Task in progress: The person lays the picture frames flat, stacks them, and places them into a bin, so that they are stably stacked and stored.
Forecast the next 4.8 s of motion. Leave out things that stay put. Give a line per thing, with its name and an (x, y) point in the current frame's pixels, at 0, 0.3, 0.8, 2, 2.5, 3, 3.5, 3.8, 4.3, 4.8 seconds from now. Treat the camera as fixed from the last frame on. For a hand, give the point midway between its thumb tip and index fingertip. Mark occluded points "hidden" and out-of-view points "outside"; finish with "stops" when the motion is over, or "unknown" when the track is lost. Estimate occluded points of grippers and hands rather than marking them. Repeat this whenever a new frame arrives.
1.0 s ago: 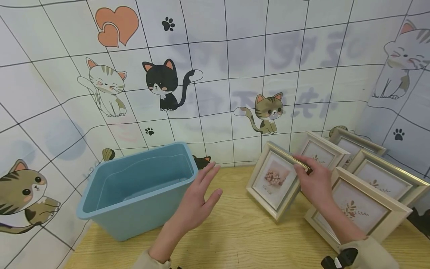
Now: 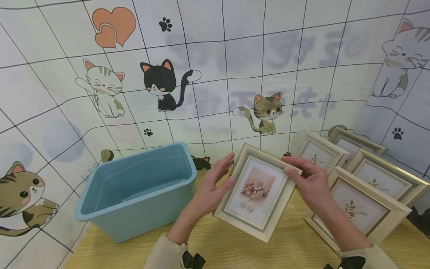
gold picture frame with pink flower photo: (255, 192) (251, 196) (251, 195) (251, 202) (247, 209) (246, 222) (246, 230) stops
left hand: (237, 167) (239, 166) (237, 171) (222, 189) (220, 188) (224, 197) (226, 206) stops
right hand: (286, 164) (282, 165) (282, 163) (289, 191) (283, 210) (283, 230) (282, 239) (280, 239) (280, 235) (282, 233)

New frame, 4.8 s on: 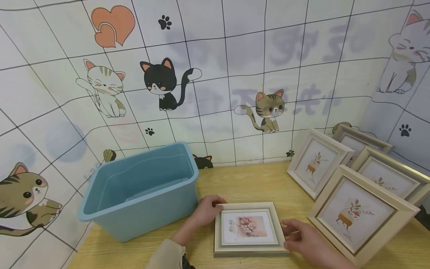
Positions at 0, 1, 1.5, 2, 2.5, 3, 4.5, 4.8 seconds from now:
light wood picture frame with deer print: (356, 213) (356, 213) (356, 213) (355, 214) (338, 208) (297, 220) (272, 223) (270, 223)
left hand: (227, 206) (227, 206) (227, 206) (225, 203) (233, 186) (255, 182) (255, 196) (253, 197)
right hand: (285, 233) (373, 178) (381, 180) (372, 187) (364, 179) (323, 190) (300, 195) (299, 195)

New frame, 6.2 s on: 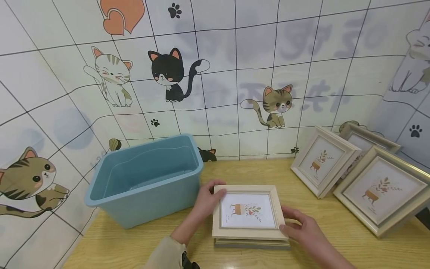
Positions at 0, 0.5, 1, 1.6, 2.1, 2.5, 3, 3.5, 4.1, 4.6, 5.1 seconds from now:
white picture frame with deer print: (322, 161) (322, 161) (322, 161) (322, 161) (322, 161) (322, 161) (322, 161) (321, 161) (309, 161) (298, 157) (288, 177)
left hand: (229, 188) (230, 191) (231, 193) (231, 194) (231, 194) (231, 194) (231, 193) (231, 194) (229, 193) (229, 181) (238, 172)
right hand: (282, 217) (284, 220) (286, 223) (289, 218) (328, 173) (352, 133) (341, 134) (340, 135) (327, 136) (324, 134) (316, 148)

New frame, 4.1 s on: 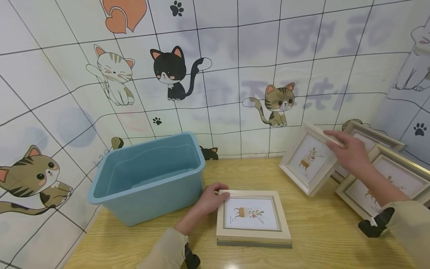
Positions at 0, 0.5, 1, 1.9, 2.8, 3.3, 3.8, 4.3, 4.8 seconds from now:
white picture frame with deer print: (311, 160) (301, 156) (290, 176) (271, 207) (271, 212) (272, 203) (268, 191) (251, 202) (250, 207)
left hand: (231, 191) (231, 180) (240, 170) (257, 171) (256, 178) (249, 182) (237, 181) (229, 177) (231, 182)
right hand: (329, 135) (327, 132) (318, 147) (297, 170) (294, 175) (298, 170) (299, 169) (288, 203) (287, 213)

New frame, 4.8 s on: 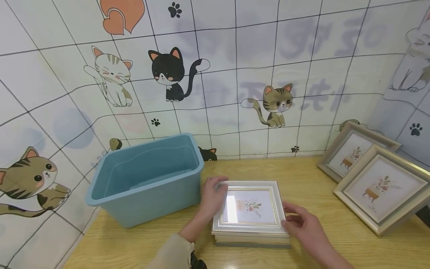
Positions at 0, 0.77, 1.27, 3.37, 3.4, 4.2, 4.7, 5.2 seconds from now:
gold picture frame with deer print: (382, 188) (382, 188) (382, 188) (382, 188) (382, 188) (358, 190) (341, 191) (318, 202)
left hand: (230, 182) (228, 186) (228, 186) (229, 186) (229, 186) (229, 184) (236, 173) (247, 174)

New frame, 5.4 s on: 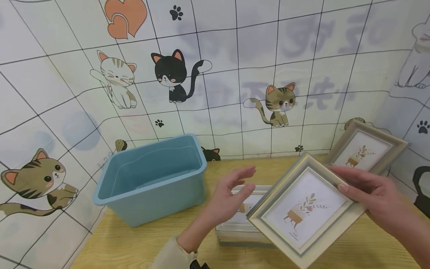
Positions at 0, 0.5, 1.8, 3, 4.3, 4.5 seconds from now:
gold picture frame with deer print: (304, 210) (286, 222) (281, 222) (269, 201) (252, 203) (252, 204)
left hand: (257, 177) (276, 182) (272, 191) (241, 184) (231, 180) (231, 180)
right hand: (338, 178) (315, 188) (312, 189) (304, 182) (286, 202) (287, 203)

